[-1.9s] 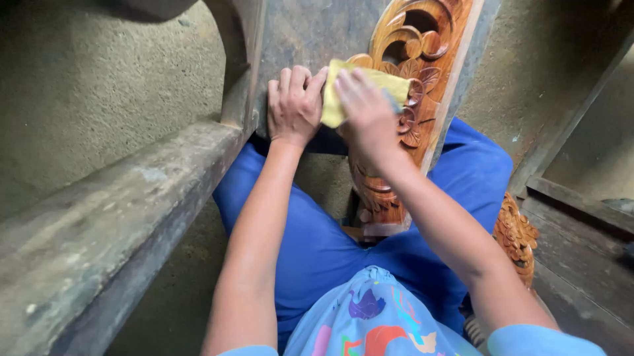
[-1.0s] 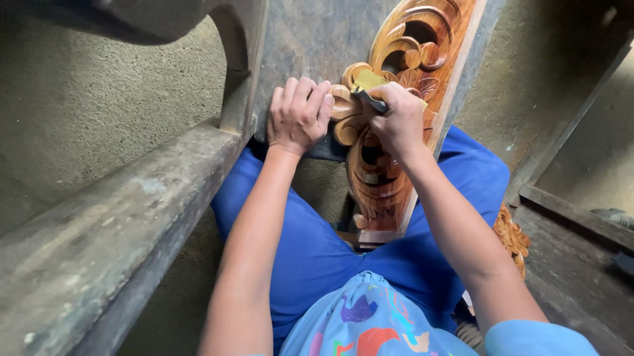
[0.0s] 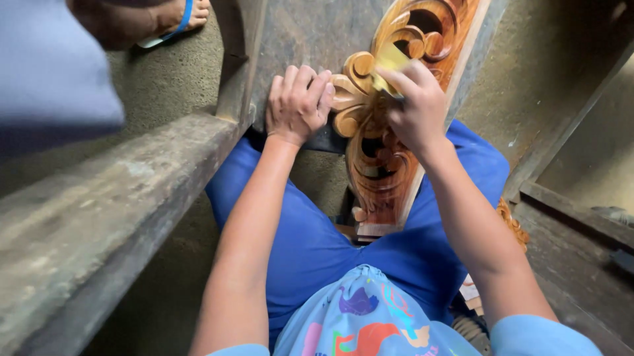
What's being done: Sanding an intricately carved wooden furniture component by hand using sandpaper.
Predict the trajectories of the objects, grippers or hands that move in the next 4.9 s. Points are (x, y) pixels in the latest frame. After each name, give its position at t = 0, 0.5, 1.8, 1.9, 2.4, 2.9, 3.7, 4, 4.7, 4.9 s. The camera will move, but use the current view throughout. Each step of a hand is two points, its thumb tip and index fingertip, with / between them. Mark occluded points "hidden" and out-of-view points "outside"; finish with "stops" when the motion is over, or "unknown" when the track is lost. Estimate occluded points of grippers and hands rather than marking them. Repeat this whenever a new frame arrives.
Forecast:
carved wooden panel with floral scrollwork: (386, 114) (424, 112) (383, 124) (392, 162) (424, 97) (395, 107) (376, 124) (377, 128) (385, 117) (384, 115)
yellow and gray sandpaper sheet: (390, 69) (397, 72) (421, 46) (399, 85) (397, 91) (433, 77) (469, 216) (451, 229) (381, 194) (376, 189)
left hand: (328, 84)/(327, 71) (328, 93)/(327, 78) (327, 94)/(325, 82) (329, 95)/(325, 83) (330, 91)/(327, 79) (332, 94)/(329, 80) (361, 223)/(340, 214) (350, 193)/(340, 191) (314, 178)/(338, 183) (316, 175)/(340, 181)
right hand: (393, 98)/(380, 68) (369, 91)/(361, 66) (400, 70)/(390, 45) (387, 107)/(365, 92) (369, 110)/(366, 82) (387, 117)/(416, 91) (480, 207)/(487, 211) (460, 226)/(468, 228) (339, 219)/(348, 191) (343, 218)/(345, 191)

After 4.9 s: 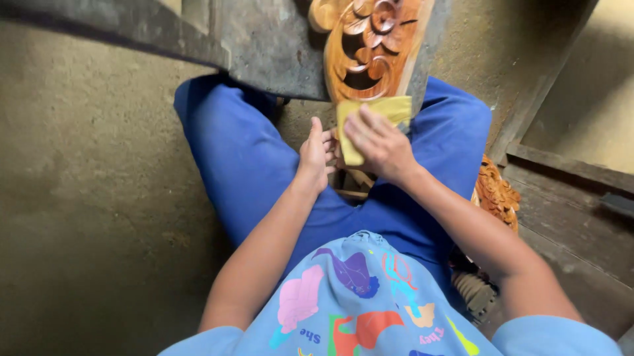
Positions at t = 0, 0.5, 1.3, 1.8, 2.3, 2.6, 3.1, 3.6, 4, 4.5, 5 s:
yellow and gray sandpaper sheet: (376, 117) (374, 122) (369, 112) (392, 106) (385, 170) (392, 166) (437, 158) (353, 116) (359, 111) (373, 115) (357, 102)
left hand: (312, 119)/(338, 130) (312, 114)/(341, 125) (311, 114)/(340, 126) (316, 121)/(345, 125) (391, 182)/(373, 157) (390, 171)/(371, 138) (400, 144)/(403, 96) (350, 171)/(333, 154) (347, 157)/(336, 143) stops
right hand: (345, 155)/(344, 124) (360, 147)/(342, 135) (346, 153)/(340, 125) (391, 102)/(385, 80) (379, 164)/(382, 169) (403, 159)/(405, 159) (450, 136)/(455, 132) (348, 124)/(358, 115) (355, 119)/(364, 110) (354, 119)/(365, 114) (346, 109)/(357, 103)

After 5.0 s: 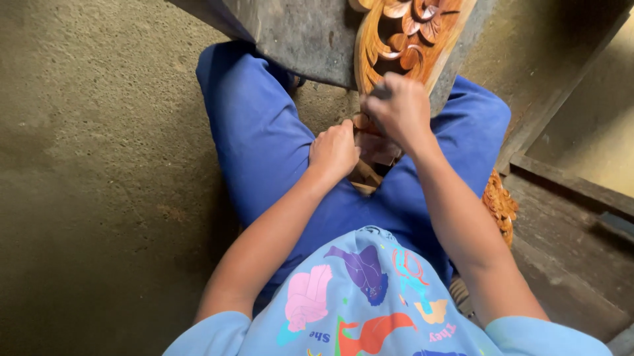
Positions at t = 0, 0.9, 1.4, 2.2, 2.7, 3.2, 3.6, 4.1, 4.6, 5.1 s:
carved wooden panel with floral scrollwork: (408, 44) (406, 47) (379, 62) (414, 16) (384, 56) (409, 23) (409, 23) (409, 23) (403, 12) (405, 10)
yellow and gray sandpaper sheet: (378, 95) (375, 113) (400, 56) (373, 70) (375, 32) (371, 84) (390, 74) (367, 66) (357, 47) (355, 40)
left hand: (354, 150)/(346, 136) (348, 146)/(345, 135) (354, 146)/(342, 135) (345, 146)/(341, 137) (346, 143)/(337, 133) outside outside outside (332, 11)/outside (335, 16)/outside
right hand: (366, 101)/(378, 95) (368, 115)/(376, 110) (381, 34)/(388, 32) (355, 65)/(375, 58) (355, 22)/(377, 17) (373, 81)/(373, 64) (390, 66)/(390, 59) (370, 83)/(368, 54) (354, 55)/(355, 34) (354, 46)/(353, 24)

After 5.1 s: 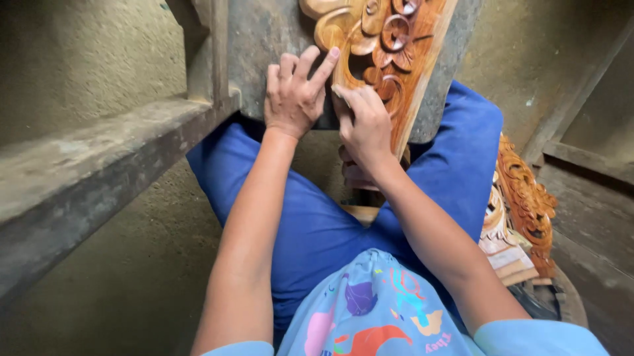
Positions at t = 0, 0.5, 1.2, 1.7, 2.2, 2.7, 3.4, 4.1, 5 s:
carved wooden panel with floral scrollwork: (386, 61) (384, 66) (381, 68) (380, 71) (379, 72) (377, 74) (380, 75) (379, 80) (379, 84)
yellow and gray sandpaper sheet: (341, 101) (370, 111) (402, 127) (418, 121) (367, 139) (341, 129) (382, 150) (387, 164) (385, 172)
right hand: (341, 106)/(336, 89) (377, 122)/(368, 101) (349, 127)/(346, 108) (395, 125)/(383, 112) (370, 146)/(362, 127) (347, 136)/(338, 116) (373, 157)/(364, 137) (389, 172)/(381, 156) (355, 180)/(352, 162)

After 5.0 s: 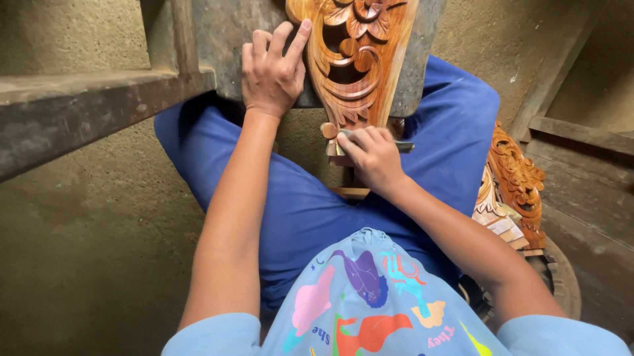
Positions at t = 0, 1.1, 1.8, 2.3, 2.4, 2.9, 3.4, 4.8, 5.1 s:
carved wooden panel with floral scrollwork: (359, 49) (358, 46) (357, 48) (347, 54) (341, 54) (336, 47) (347, 51) (354, 42) (358, 41)
yellow and gray sandpaper sheet: (371, 143) (364, 125) (354, 125) (401, 149) (409, 131) (398, 107) (389, 110) (384, 167) (390, 114)
left hand: (296, 52)/(306, 17) (293, 52)/(303, 17) (292, 56)/(301, 19) (295, 72)/(287, 46) (307, 94)/(288, 66) (318, 130)/(302, 111) (335, 144)/(316, 130) (380, 146)/(365, 150) (326, 83)/(315, 80)
right hand: (342, 155)/(337, 134) (361, 128)/(364, 116) (344, 124)/(353, 122) (402, 122)/(401, 116) (406, 122)/(411, 114) (363, 119)/(352, 112) (380, 83)/(395, 81) (374, 154)/(379, 142) (375, 98)/(390, 101)

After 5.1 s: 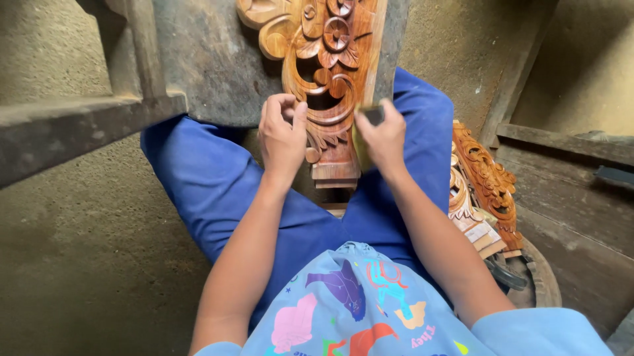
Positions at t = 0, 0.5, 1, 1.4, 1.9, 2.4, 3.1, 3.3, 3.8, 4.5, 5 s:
carved wooden panel with floral scrollwork: (331, 65) (327, 76) (328, 79) (328, 75) (325, 82) (326, 78) (327, 91) (319, 87) (331, 74) (325, 71) (322, 69)
yellow and gray sandpaper sheet: (367, 129) (365, 130) (368, 134) (360, 150) (362, 147) (359, 171) (374, 150) (368, 155) (361, 143) (393, 91) (376, 80)
left hand: (305, 104)/(294, 101) (305, 111)/(294, 111) (305, 110)/(292, 113) (304, 109)/(292, 111) (303, 113)/(292, 112) (344, 171)/(345, 179) (280, 41)/(255, 26) (267, 14)/(242, 2) (269, 3)/outside outside/(254, 1) outside
right hand: (351, 115)/(365, 117) (353, 112)/(364, 114) (354, 121)/(367, 128) (349, 133)/(367, 138) (346, 133)/(362, 133) (347, 202)/(369, 169) (373, 161)/(371, 156) (362, 144)/(362, 148) (357, 137)/(363, 140) (402, 89)/(410, 79) (352, 98)/(355, 70)

